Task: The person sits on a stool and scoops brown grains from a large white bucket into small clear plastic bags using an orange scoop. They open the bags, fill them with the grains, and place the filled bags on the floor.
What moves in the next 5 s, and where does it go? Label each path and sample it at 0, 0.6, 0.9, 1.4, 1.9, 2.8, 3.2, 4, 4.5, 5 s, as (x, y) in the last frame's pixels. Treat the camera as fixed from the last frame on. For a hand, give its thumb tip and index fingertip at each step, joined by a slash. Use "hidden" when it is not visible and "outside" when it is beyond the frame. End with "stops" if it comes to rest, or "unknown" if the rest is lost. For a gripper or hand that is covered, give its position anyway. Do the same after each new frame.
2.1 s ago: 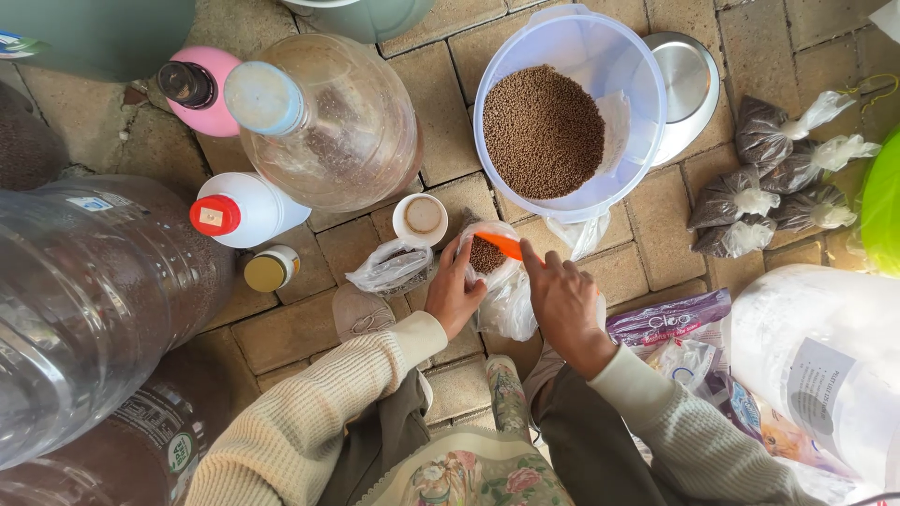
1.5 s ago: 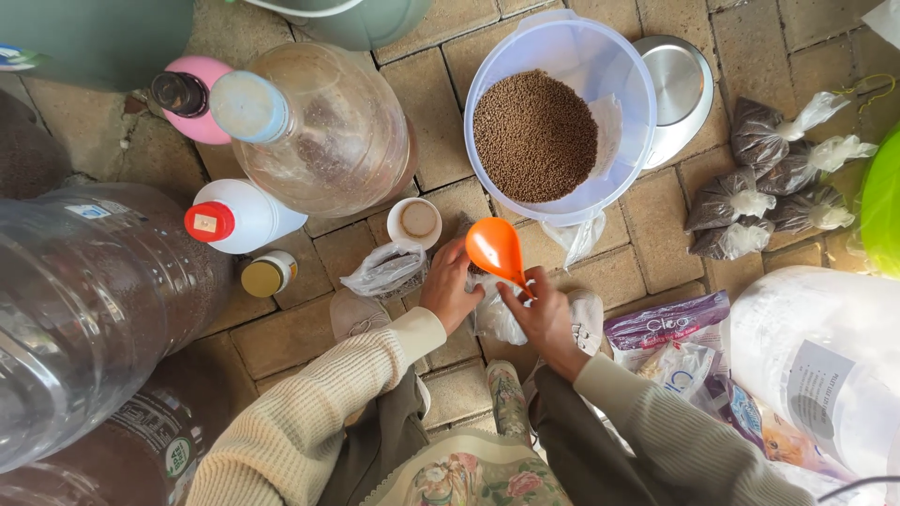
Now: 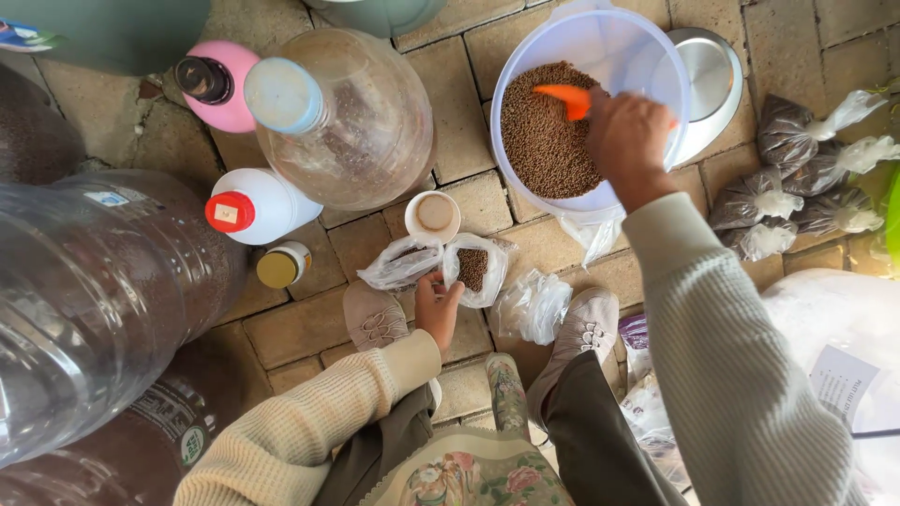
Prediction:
orange plastic scoop: (577, 100) (594, 149) (608, 140) (561, 242) (498, 274) (599, 169) (632, 80) (600, 139) (609, 120) (598, 123)
small clear plastic bag: (474, 270) (481, 275) (474, 274) (475, 275) (480, 281) (461, 276) (454, 265) stops
small clear plastic bag: (534, 305) (534, 305) (534, 305) (534, 305) (534, 305) (534, 305) (534, 305) (564, 284) (587, 258) (553, 252)
left hand: (459, 285)/(446, 278) (466, 290)/(456, 285) (452, 283)/(447, 285) (457, 282)/(451, 285) (460, 286)/(456, 290) (434, 287)/(439, 291) (518, 312)/(510, 299) (528, 279)/(536, 264) (526, 282)/(534, 271) (512, 261)/(527, 236)
right hand: (606, 111)/(607, 103) (619, 157)/(621, 157) (644, 158)/(646, 158) (608, 247)/(606, 244) (523, 286)/(529, 279) (625, 205)/(627, 191) (660, 109)/(664, 79) (631, 137)/(610, 121) (620, 253)/(636, 230) (610, 130)/(619, 111)

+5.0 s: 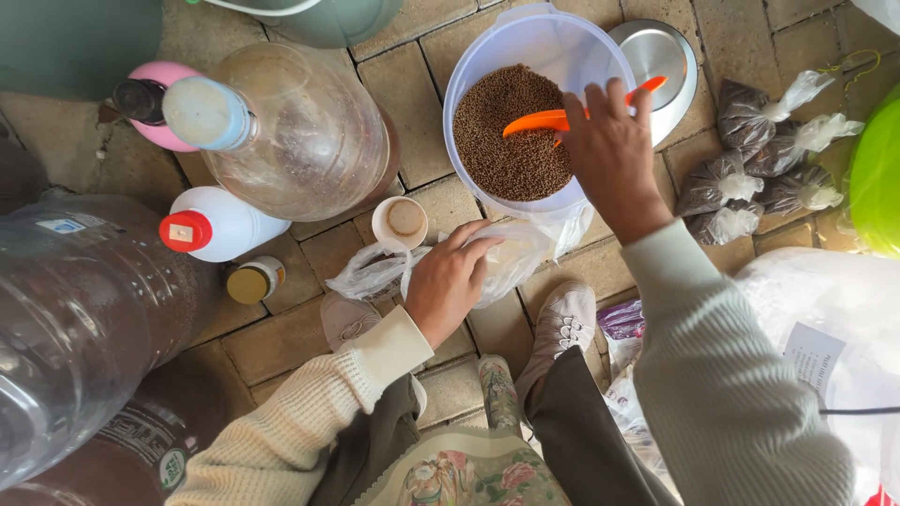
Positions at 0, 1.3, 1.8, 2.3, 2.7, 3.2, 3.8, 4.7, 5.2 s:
orange plastic scoop: (558, 121) (560, 140) (580, 188) (569, 275) (535, 262) (575, 126) (531, 174) (603, 153) (581, 279)
small clear plastic bag: (508, 257) (493, 244) (528, 253) (558, 283) (533, 273) (513, 257) (482, 264) (526, 257) (547, 275)
left hand: (483, 264)/(496, 238) (501, 267)/(491, 222) (511, 286)/(500, 231) (537, 311)/(526, 250) (526, 300)/(512, 243) (514, 289)/(499, 229) (512, 295)/(500, 238) (521, 280)/(516, 225) (531, 303)/(528, 248)
right hand: (569, 128)/(577, 108) (594, 146)/(587, 146) (619, 196)/(612, 190) (601, 274)/(590, 269) (563, 275)/(564, 263) (600, 148)/(602, 123) (547, 169)/(540, 170) (644, 164)/(641, 159) (617, 279)/(607, 270)

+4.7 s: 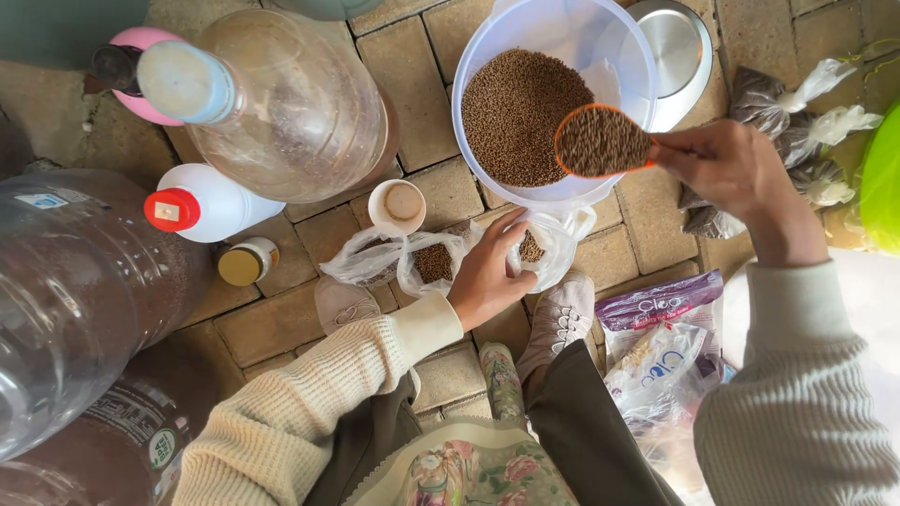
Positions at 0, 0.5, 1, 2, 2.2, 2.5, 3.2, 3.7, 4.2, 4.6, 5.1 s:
orange plastic scoop: (616, 143) (590, 272) (534, 255) (556, 135) (543, 159) (551, 145) (601, 218) (543, 266) (552, 259) (571, 114) (550, 109)
small clear plastic bag: (539, 250) (547, 264) (516, 265) stops
left hand: (529, 273)/(525, 217) (538, 297)/(536, 240) (510, 281)/(505, 238) (495, 280)/(510, 238) (496, 280)/(511, 236) (495, 282)/(511, 238) (495, 281)/(509, 233) (495, 282)/(504, 233) (497, 273)/(501, 233) (496, 281)/(510, 244) (501, 275)/(496, 235)
right hand: (658, 155)/(655, 149) (627, 273)/(617, 264) (555, 272)/(554, 257) (569, 155)/(579, 151) (561, 157)/(559, 152) (581, 152)/(579, 146) (647, 227)/(637, 215) (560, 267)/(560, 266) (580, 268)/(579, 249) (596, 127)/(592, 104) (579, 120)/(561, 109)

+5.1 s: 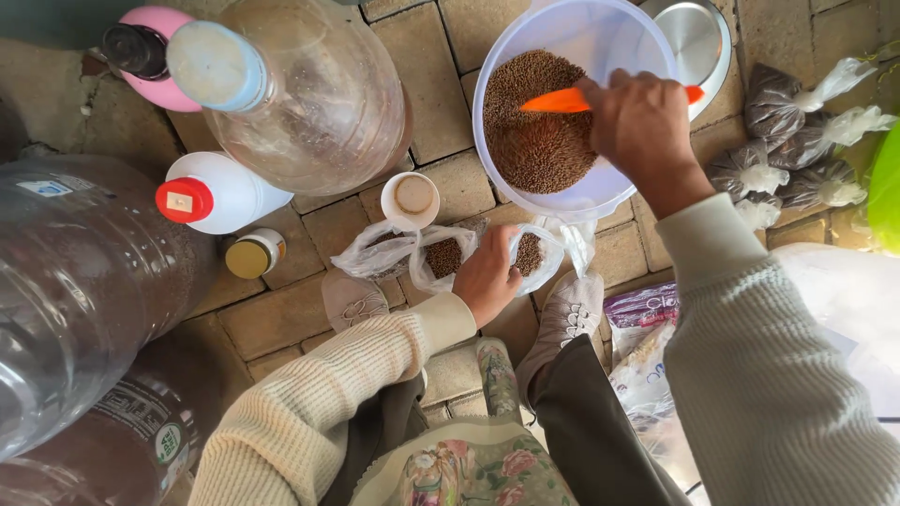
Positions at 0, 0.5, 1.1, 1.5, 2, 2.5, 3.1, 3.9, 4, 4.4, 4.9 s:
orange plastic scoop: (571, 101) (554, 149) (606, 122) (628, 190) (569, 273) (547, 253) (562, 268) (595, 229) (645, 174) (621, 63) (608, 96)
small clear plastic bag: (532, 256) (534, 260) (530, 258) (532, 253) (533, 258) (528, 265) (527, 275) (523, 296) stops
small clear plastic bag: (577, 240) (577, 240) (577, 240) (577, 240) (577, 240) (577, 240) (577, 240) (577, 240) (577, 240) (587, 237) (597, 255)
left hand: (515, 269)/(512, 228) (526, 252)/(493, 180) (502, 264)/(498, 246) (507, 254)/(493, 243) (512, 264)/(497, 256) (503, 266)/(492, 259) (510, 284)/(495, 267) (494, 289)/(515, 265) (502, 271)/(529, 247) (545, 247)/(537, 220) (561, 228)/(562, 231)
right hand: (601, 113)/(582, 101) (577, 150)/(557, 144) (639, 137)/(627, 124) (657, 208)/(647, 201) (594, 276)/(582, 267) (578, 278)/(559, 247) (556, 285)/(574, 275) (583, 249)/(590, 240) (639, 204)/(641, 195) (635, 71)/(645, 46) (702, 171)/(705, 168)

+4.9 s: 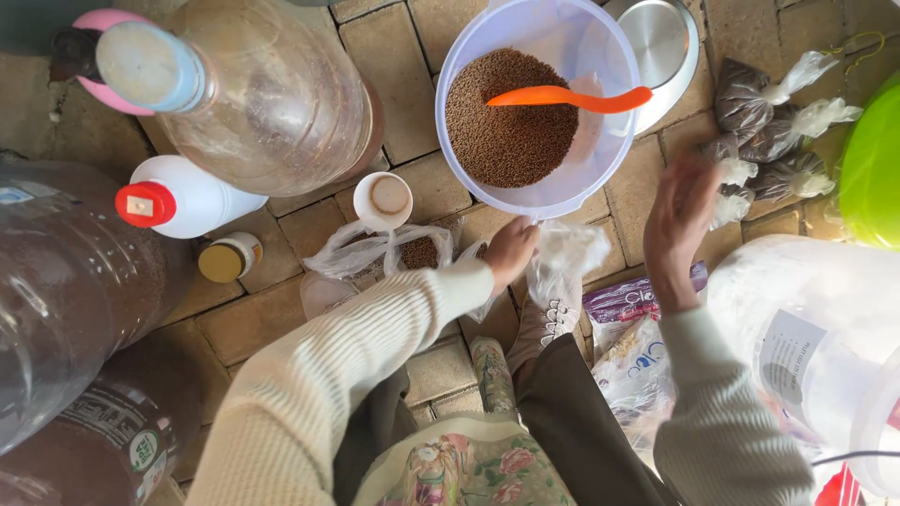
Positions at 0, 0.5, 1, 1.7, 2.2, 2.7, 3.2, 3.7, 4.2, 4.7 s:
orange plastic scoop: (565, 97) (565, 97) (565, 97) (544, 106) (499, 92) (528, 94) (575, 93) (537, 159) (578, 156) (634, 169)
translucent white bucket of grains: (537, 107) (537, 107) (537, 107) (537, 107) (540, 105) (537, 123) (533, 123) (549, 126) stops
small clear plastic bag: (564, 257) (539, 267) (506, 230) (340, 270) (435, 270) (405, 257) (398, 258) (466, 292) (535, 96) (573, 97)
left hand: (536, 230)/(539, 232) (465, 263)/(465, 238) (449, 238)/(441, 211) (404, 247)/(428, 206) (464, 265)/(501, 209) (471, 283)/(515, 228) (467, 276)/(512, 225) (452, 282)/(480, 254) (489, 150)/(494, 89) (512, 164)/(537, 84)
right hand: (667, 171)/(669, 168) (552, 292)/(545, 247) (563, 213)/(546, 209) (550, 123)/(570, 83) (529, 94)/(518, 76) (558, 113)/(557, 91) (584, 117)/(588, 110) (564, 160)/(561, 163) (617, 160)/(610, 151) (687, 173)/(682, 160)

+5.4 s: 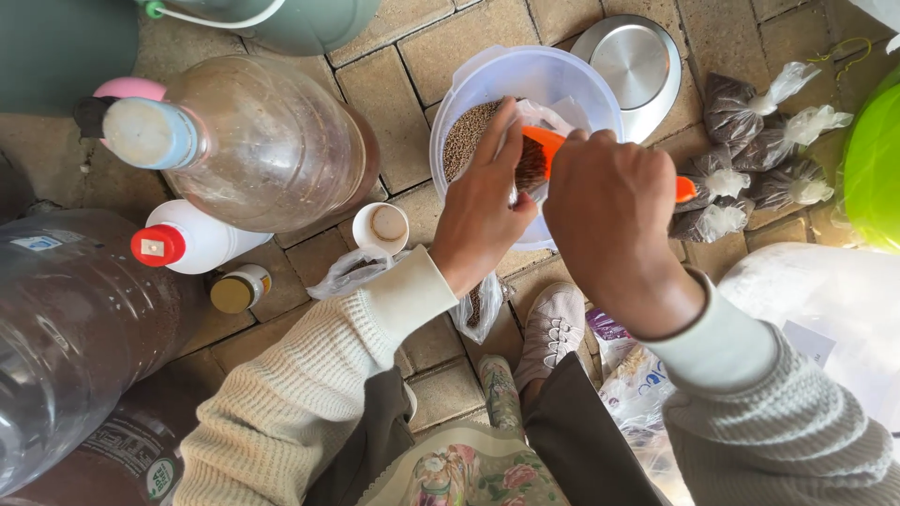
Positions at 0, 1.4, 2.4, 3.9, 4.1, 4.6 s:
orange plastic scoop: (548, 149) (548, 184) (552, 131) (580, 202) (602, 196) (544, 139)
translucent white bucket of grains: (526, 148) (542, 149) (532, 146) (535, 168) (528, 167) (528, 167)
small clear plastic bag: (532, 152) (496, 131) (527, 141) (508, 137) (517, 145) (523, 153)
left hand: (524, 193)/(517, 117) (472, 157)/(467, 77) (509, 170)/(500, 95) (489, 163)/(480, 86) (493, 175)/(495, 97) (515, 177)/(504, 99)
right hand: (576, 162)/(590, 175) (575, 182)/(573, 179) (591, 131)/(587, 123) (618, 196)/(611, 187) (651, 195)/(639, 186) (573, 151)/(571, 142)

